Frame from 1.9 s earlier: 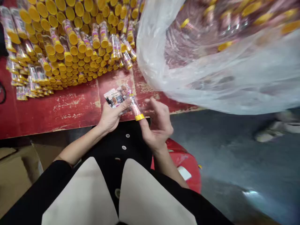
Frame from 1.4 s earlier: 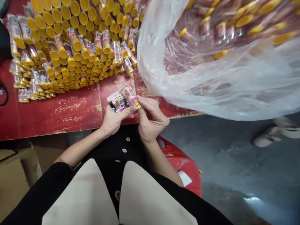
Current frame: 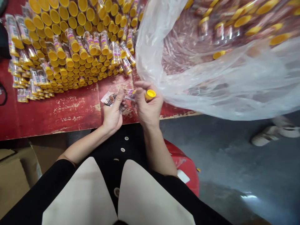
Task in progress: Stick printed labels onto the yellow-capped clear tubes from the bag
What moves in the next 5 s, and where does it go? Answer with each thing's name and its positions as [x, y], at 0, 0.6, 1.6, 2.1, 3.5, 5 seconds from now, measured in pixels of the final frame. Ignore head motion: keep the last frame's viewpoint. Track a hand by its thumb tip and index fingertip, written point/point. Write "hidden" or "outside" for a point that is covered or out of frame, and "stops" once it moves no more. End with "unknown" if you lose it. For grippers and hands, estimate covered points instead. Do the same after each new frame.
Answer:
stack of printed labels: [112, 100] [116, 105] [112, 102] [111, 102] [116, 107] [117, 106]
yellow-capped clear tube: [148, 96] [157, 105] [143, 109] [152, 108] [157, 111] [144, 113]
left hand: [123, 88]/[120, 95] [124, 90]/[125, 97] [126, 94]/[118, 89] [121, 90]/[117, 93] [126, 96]/[122, 98] [129, 97]/[124, 100]
right hand: [143, 88]/[139, 86] [157, 110]/[174, 95] [133, 106]/[135, 106] [154, 108]/[158, 93] [156, 113]/[167, 97] [147, 122]/[156, 111]

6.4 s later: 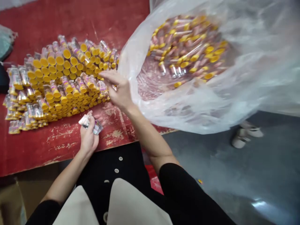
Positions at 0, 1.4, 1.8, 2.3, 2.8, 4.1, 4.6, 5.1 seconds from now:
stack of printed labels: [90, 124] [106, 132] [110, 133] [105, 132] [110, 135] [103, 131] [90, 128] [108, 122]
yellow-capped clear tube: [162, 67] [141, 141] [137, 144] [134, 138] [133, 144] [112, 126] hidden hidden
yellow-capped clear tube: [173, 71] [173, 71] [173, 71] [173, 71] [173, 71] [173, 71] [166, 81] [157, 95]
left hand: [96, 115]/[93, 112] [110, 120]/[109, 124] [117, 125]/[114, 125] [109, 119]/[108, 125] [115, 124]/[114, 128] [114, 126]/[110, 120] [93, 117]/[93, 117] [112, 112]/[109, 115]
right hand: [108, 76]/[101, 72] [143, 142]/[140, 127] [129, 134]/[127, 129] [133, 134]/[132, 121] [129, 147]/[136, 138] [120, 127]/[119, 122] [141, 62]/[142, 64] [145, 96]/[146, 93]

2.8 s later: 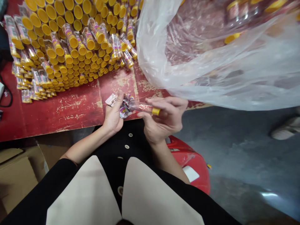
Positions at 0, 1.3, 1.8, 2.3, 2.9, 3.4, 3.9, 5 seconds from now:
stack of printed labels: [118, 104] [110, 96] [95, 95] [116, 89] [115, 100] [113, 98] [118, 102] [117, 103]
yellow-capped clear tube: [145, 109] [115, 85] hidden hidden hidden hidden hidden hidden
yellow-capped clear tube: [233, 13] [233, 13] [213, 28] [189, 46] [143, 99] [148, 97] [154, 95] [132, 99]
left hand: [125, 90]/[123, 96] [122, 88]/[119, 84] [98, 82]/[98, 84] [122, 76]/[118, 80] [122, 89]/[120, 90] [128, 84]/[122, 91] [129, 85]/[127, 94] [136, 100]/[127, 101]
right hand: [139, 113]/[150, 103] [130, 92]/[130, 83] outside [171, 50]/[172, 46] [129, 91]/[129, 94] [136, 90]/[134, 94] [157, 102]/[167, 86] [137, 107]/[139, 100]

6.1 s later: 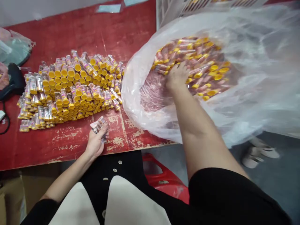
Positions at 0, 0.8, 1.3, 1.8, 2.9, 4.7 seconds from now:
stack of printed labels: [99, 126] [107, 126] [110, 130] [109, 131] [107, 117] [105, 128]
yellow-capped clear tube: hidden [131, 134] [132, 140] [122, 133] [112, 97] hidden
left hand: [108, 125]/[104, 126] [118, 120]/[113, 124] [121, 125]/[119, 129] [121, 131]/[119, 127] [110, 110]/[110, 106] [111, 119]/[109, 122]
right hand: [166, 64]/[163, 68] [130, 126]/[127, 128] [129, 144]/[128, 135] [130, 143]/[128, 135] [116, 99]/[115, 98] [161, 87]/[171, 90]

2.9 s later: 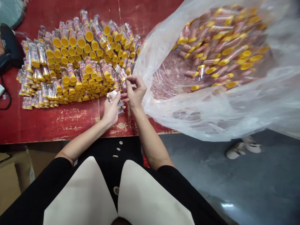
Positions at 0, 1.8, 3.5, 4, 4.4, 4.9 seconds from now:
stack of printed labels: [115, 100] [112, 111] [106, 121] [110, 120] [112, 122] [111, 122]
yellow-capped clear tube: hidden hidden [127, 127] [138, 131] [132, 130] [136, 130]
left hand: [119, 93]/[119, 88] [121, 101]/[117, 105] [115, 111]/[112, 116] [117, 110]/[115, 115] [120, 113]/[118, 118] [119, 112]/[118, 118]
right hand: [127, 80]/[126, 79] [180, 69]/[191, 73] [127, 120]/[125, 118] [135, 130]/[138, 124] [128, 133]/[133, 128] [136, 133]/[140, 128]

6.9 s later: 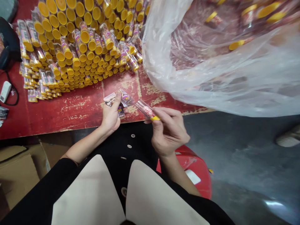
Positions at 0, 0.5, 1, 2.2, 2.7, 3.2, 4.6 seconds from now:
stack of printed labels: [113, 103] [114, 103] [116, 101] [125, 107] [119, 77] [116, 92] [124, 92]
yellow-capped clear tube: [147, 111] [136, 112] [142, 114] [139, 104] [136, 64] hidden hidden
left hand: [124, 89]/[122, 97] [126, 90]/[123, 97] [131, 94]/[126, 100] [145, 114]/[136, 104] [134, 71]/[126, 63] [124, 87]/[119, 81] [136, 84]/[129, 85]
right hand: [151, 120]/[155, 110] [140, 125]/[141, 116] [143, 125]/[150, 119] [145, 111]/[146, 106] [143, 69]/[142, 63] unknown

